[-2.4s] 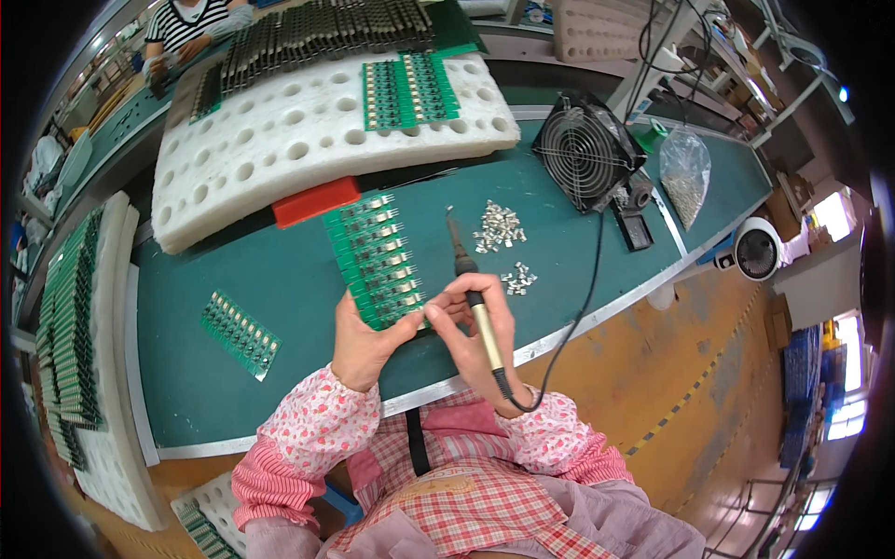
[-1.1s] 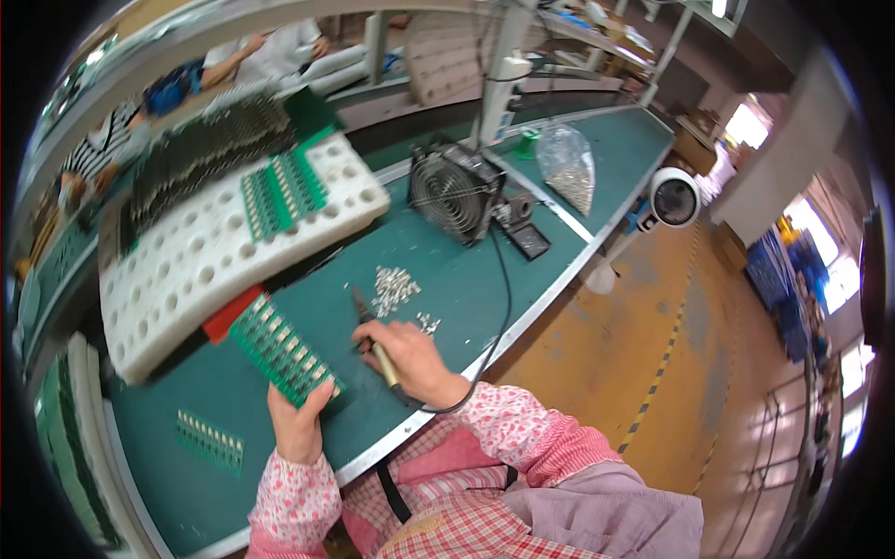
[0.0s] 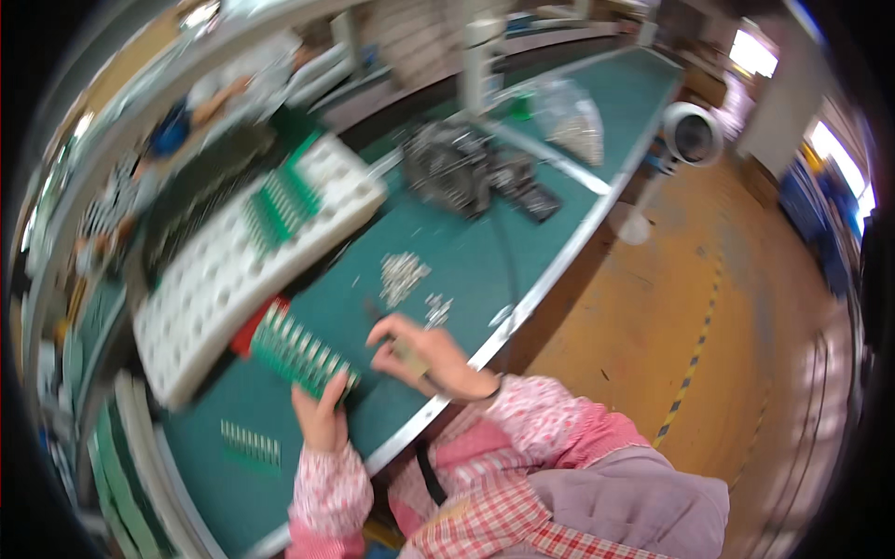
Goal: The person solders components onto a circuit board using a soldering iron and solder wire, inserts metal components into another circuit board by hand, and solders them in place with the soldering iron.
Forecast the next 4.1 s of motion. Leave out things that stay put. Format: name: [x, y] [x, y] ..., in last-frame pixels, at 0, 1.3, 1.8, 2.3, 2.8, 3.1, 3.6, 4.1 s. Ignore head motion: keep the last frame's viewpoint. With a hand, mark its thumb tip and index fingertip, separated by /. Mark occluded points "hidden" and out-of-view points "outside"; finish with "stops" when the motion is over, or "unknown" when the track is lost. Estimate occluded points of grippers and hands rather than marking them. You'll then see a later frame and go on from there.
green circuit board panel: [302, 352] [314, 354] [305, 356] [316, 347] [355, 358] [359, 367] [354, 388] [362, 405]
soldering iron: [406, 352] [411, 353] [413, 346] [412, 344] [443, 323] [439, 335] [422, 358] [434, 386]
solder wire: hidden hidden hidden hidden [281, 356] [291, 370] [293, 397] [304, 418]
left hand: [341, 375]/[320, 353] [372, 380]/[348, 357] [361, 376]/[342, 358] [368, 369]/[353, 354] [311, 368]/[305, 348] [317, 382]/[312, 368] [323, 411]/[318, 397] [323, 437]/[326, 417]
right hand: [381, 364]/[378, 342] [384, 374]/[377, 343] [377, 373]/[382, 344] [381, 365]/[384, 334] [421, 351]/[418, 323] [419, 353]/[411, 333] [426, 369]/[397, 366] [436, 397]/[411, 394]

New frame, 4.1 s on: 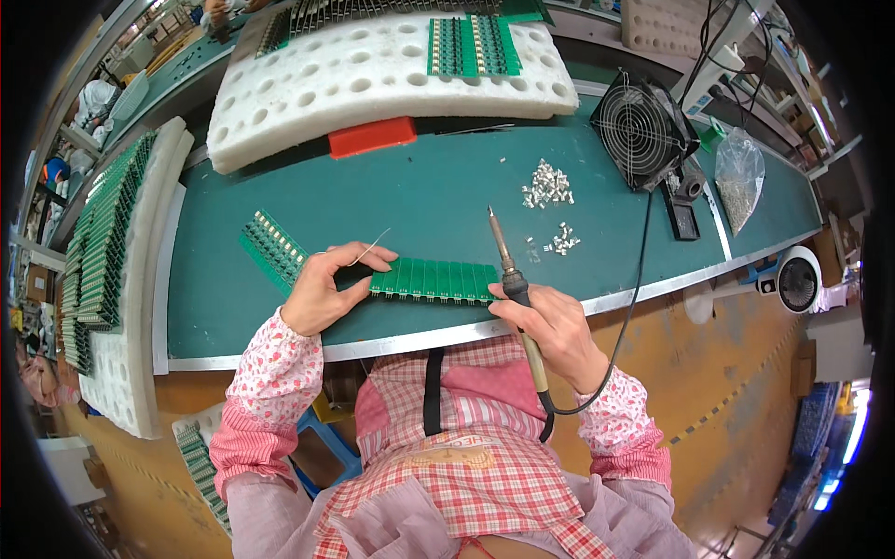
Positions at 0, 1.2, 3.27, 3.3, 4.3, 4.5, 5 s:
green circuit board panel: [435, 281] [440, 303] stops
soldering iron: [522, 310] [519, 327] [576, 355] [576, 354] [570, 358] [570, 358] [580, 348]
solder wire: [361, 256] [357, 294] [425, 328] [424, 328] [420, 326] [420, 326] [417, 337]
left hand: [365, 287]/[385, 269] [373, 311]/[396, 301] [483, 343]/[473, 347] [483, 343]/[473, 347] [478, 344]/[469, 349] [480, 344]/[471, 346] [476, 354]/[460, 360]
right hand: [511, 321]/[499, 302] [510, 346]/[500, 326] [567, 350]/[574, 340] [567, 351]/[574, 340] [560, 355]/[567, 344] [561, 355]/[567, 344] [580, 343]/[580, 335]

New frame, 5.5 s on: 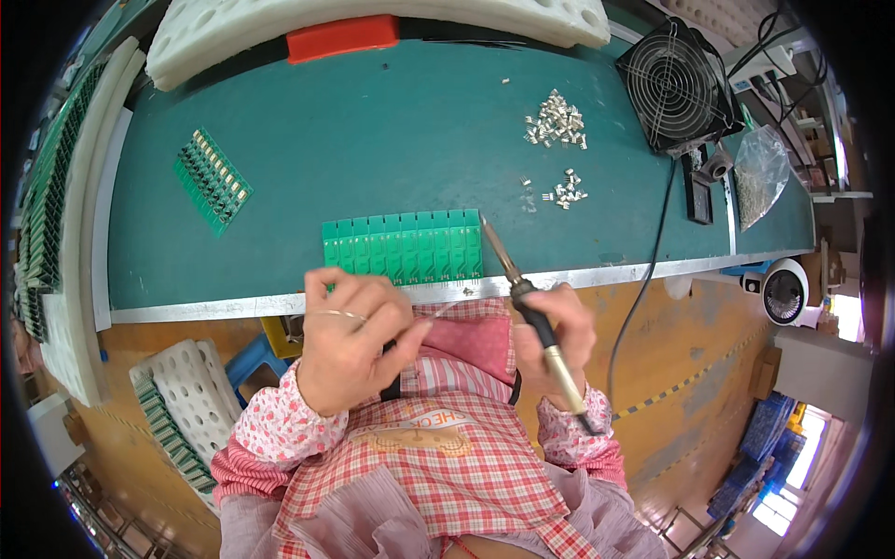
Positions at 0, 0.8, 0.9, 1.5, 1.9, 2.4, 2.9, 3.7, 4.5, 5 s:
soldering iron: [537, 319] [540, 343] [540, 344] [533, 345] [527, 344] [531, 345] [515, 345] [522, 343] [503, 348] [505, 349]
solder wire: [344, 313] [345, 292] [344, 291] [330, 285] [332, 283] [326, 284] [327, 283] [312, 291] [317, 283] [301, 289]
left hand: [422, 331]/[401, 333] [413, 309]/[405, 312] [412, 309]/[403, 312] [399, 312]/[390, 315] [403, 310]/[391, 314] [394, 315]/[379, 322] [396, 313]/[378, 322] [386, 317]/[369, 322] [385, 307]/[375, 311] [370, 313]/[354, 316]
right hand: [501, 321]/[522, 301] [524, 335]/[539, 326] [524, 335]/[539, 327] [518, 339]/[533, 328] [512, 340]/[527, 329] [519, 340]/[533, 328] [501, 340]/[516, 328] [512, 340]/[526, 327] [486, 340]/[501, 331] [493, 345]/[507, 331]

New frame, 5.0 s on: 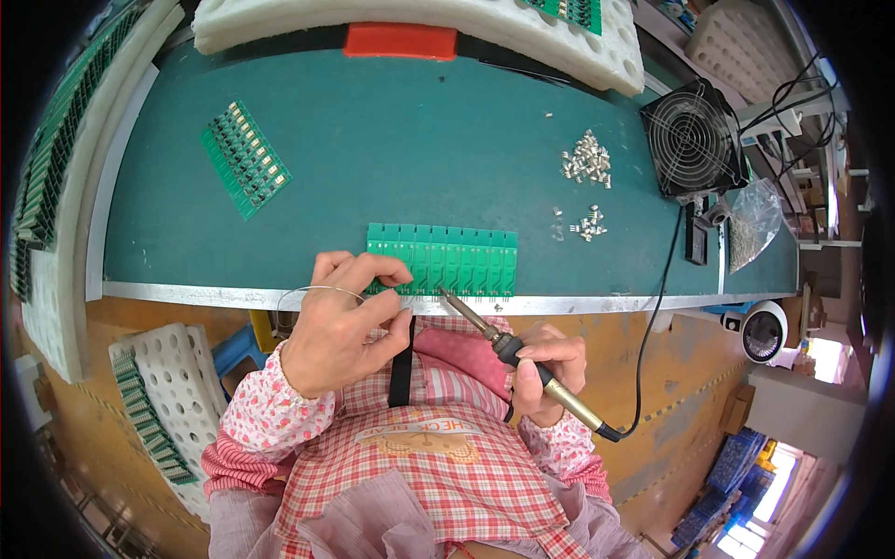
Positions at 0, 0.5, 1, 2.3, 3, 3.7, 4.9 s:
soldering iron: [527, 363] [515, 362] [525, 359] [510, 361] [489, 360] [466, 338] [480, 358]
solder wire: [331, 288] [339, 284] [320, 288] [320, 285] [320, 281] [335, 354] [295, 290]
left hand: [399, 320]/[385, 321] [408, 318]/[396, 320] [386, 324]/[371, 325] [387, 316]/[374, 319] [385, 313]/[371, 314] [392, 365]/[381, 361] [356, 315]/[337, 322]
right hand: [517, 359]/[531, 347] [500, 355]/[514, 347] [512, 355]/[525, 344] [496, 357]/[511, 346] [473, 354]/[488, 344] [440, 359]/[448, 346] [462, 358]/[479, 342]

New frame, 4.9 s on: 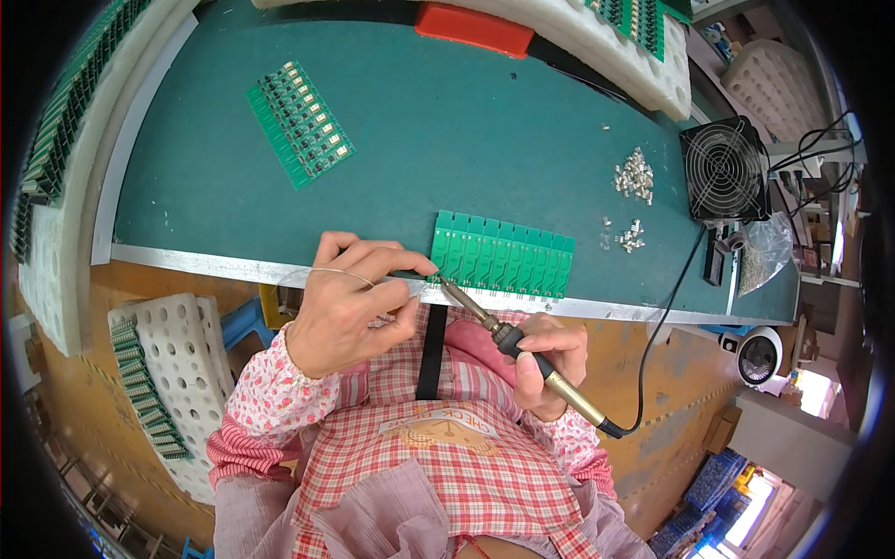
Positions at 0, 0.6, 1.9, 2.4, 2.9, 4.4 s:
green circuit board panel: [502, 256] [504, 256] [536, 200] [517, 223] [527, 222] [531, 222]
soldering iron: [529, 355] [546, 357] [566, 235] [586, 209] [623, 235] [611, 235]
solder wire: [343, 271] [343, 268] [436, 214] [443, 89] [457, 114] [465, 119]
left hand: [406, 303]/[388, 309] [407, 307]/[380, 316] [508, 271]/[501, 262] [493, 136]/[480, 139] [498, 165]/[476, 165] [506, 170]/[486, 168]
right hand: [511, 353]/[529, 339] [524, 356]/[542, 344] [521, 271]/[538, 256] [540, 237]/[573, 192] [630, 223]/[619, 225] [605, 226]/[604, 222]

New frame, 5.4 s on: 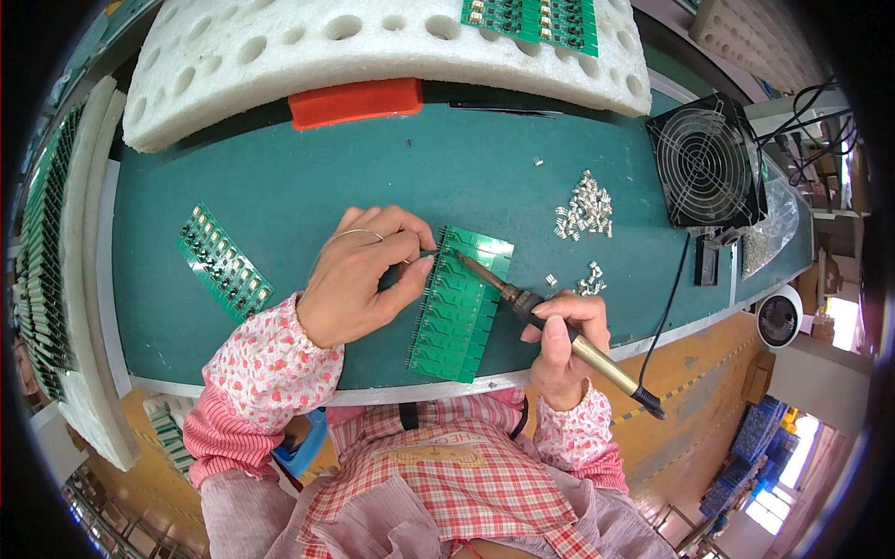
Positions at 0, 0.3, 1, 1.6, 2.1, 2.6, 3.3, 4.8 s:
left hand: [419, 266]/[400, 273] [422, 268]/[406, 273] [422, 268]/[416, 264] [428, 262]/[418, 261] [412, 270]/[401, 271] [421, 283]/[408, 283] [419, 280]/[407, 279] [413, 272]/[402, 272]

